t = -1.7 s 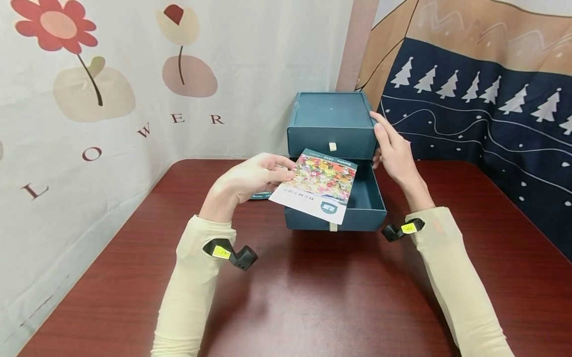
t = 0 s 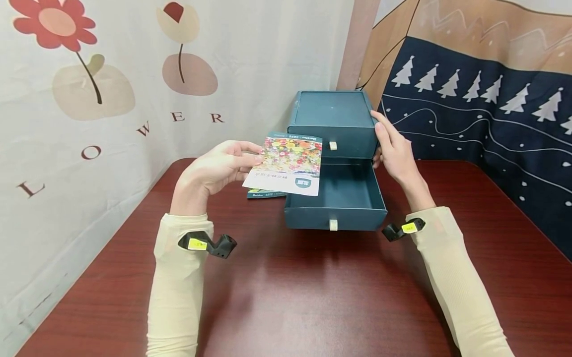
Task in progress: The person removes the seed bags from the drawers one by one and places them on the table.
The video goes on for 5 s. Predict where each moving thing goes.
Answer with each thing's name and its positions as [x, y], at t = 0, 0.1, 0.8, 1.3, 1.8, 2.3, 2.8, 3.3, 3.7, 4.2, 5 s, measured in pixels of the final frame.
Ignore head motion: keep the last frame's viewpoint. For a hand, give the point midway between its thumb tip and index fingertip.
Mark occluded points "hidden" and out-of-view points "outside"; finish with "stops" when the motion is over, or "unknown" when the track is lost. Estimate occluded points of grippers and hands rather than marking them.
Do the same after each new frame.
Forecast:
seed bag with multicolored flowers: [287, 165] [284, 163] [268, 158] [257, 151] [254, 149] [248, 147] [244, 150] [240, 146] [237, 149] [235, 149] [236, 153]
left hand: [256, 158] [255, 157] [237, 151] [228, 147] [226, 145] [222, 142] [218, 142] [212, 142] [208, 144] [206, 146] [209, 155]

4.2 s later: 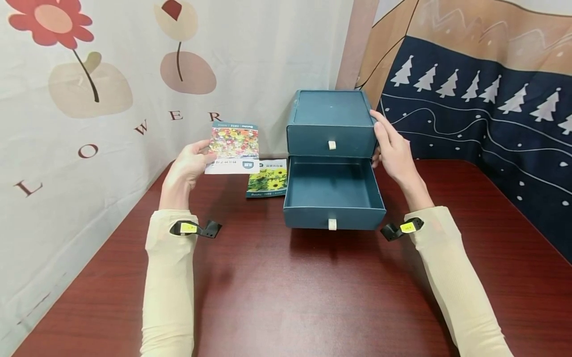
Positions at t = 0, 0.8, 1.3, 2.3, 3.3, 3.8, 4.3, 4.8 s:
seed bag with multicolored flowers: [233, 148] [234, 152] [232, 158] [234, 172] [234, 175] stops
left hand: [205, 145] [207, 154] [206, 158] [209, 171] [209, 181] [214, 186] stops

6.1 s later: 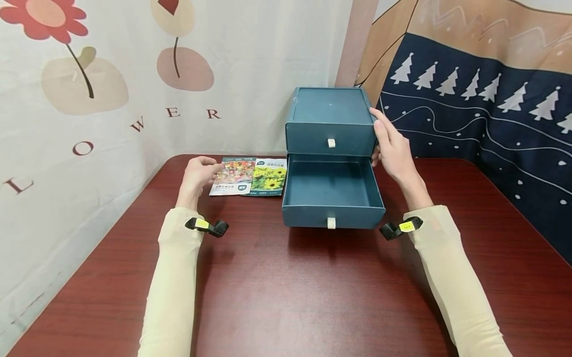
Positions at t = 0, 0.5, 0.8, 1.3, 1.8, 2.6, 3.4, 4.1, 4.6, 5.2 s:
left hand: [211, 163] [222, 153] [224, 149] [237, 146] [247, 144] [264, 147] [286, 159] [305, 175] [314, 186] [320, 204]

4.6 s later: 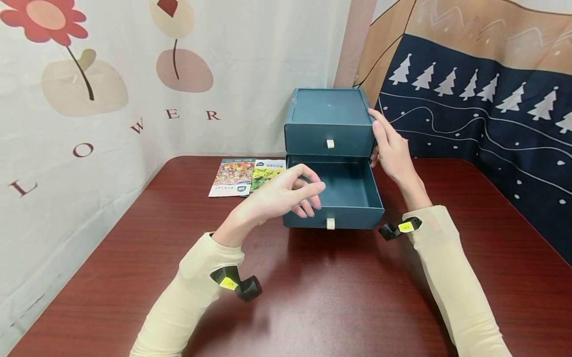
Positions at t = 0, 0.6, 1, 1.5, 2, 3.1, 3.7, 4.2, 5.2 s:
teal drawer with white pull tab: [333, 200] [333, 200] [333, 200] [333, 200] [333, 200] [332, 200] [334, 198] [332, 194] [330, 186]
left hand: [313, 186] [319, 204] [321, 216] [322, 233] [324, 240] [323, 237] [326, 233] [326, 222] [324, 209]

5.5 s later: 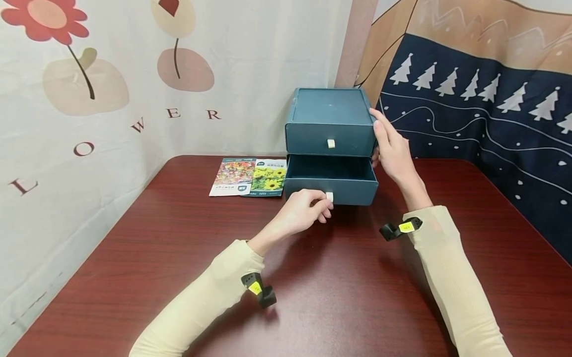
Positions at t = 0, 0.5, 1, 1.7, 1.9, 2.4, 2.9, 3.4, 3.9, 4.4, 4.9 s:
teal drawer with white pull tab: [331, 185] [330, 183] [329, 181] [329, 179] [328, 178] [328, 176] [329, 175] [328, 173] [328, 170] stops
left hand: [324, 207] [323, 204] [324, 200] [322, 195] [322, 194] [321, 191] [322, 188] [322, 184] [322, 181] stops

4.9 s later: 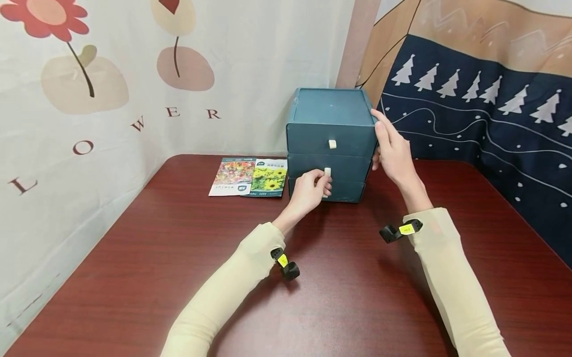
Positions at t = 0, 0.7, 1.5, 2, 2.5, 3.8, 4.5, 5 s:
left hand: [322, 178] [321, 176] [317, 178] [311, 179] [310, 185] [315, 192] [318, 195] [318, 196]

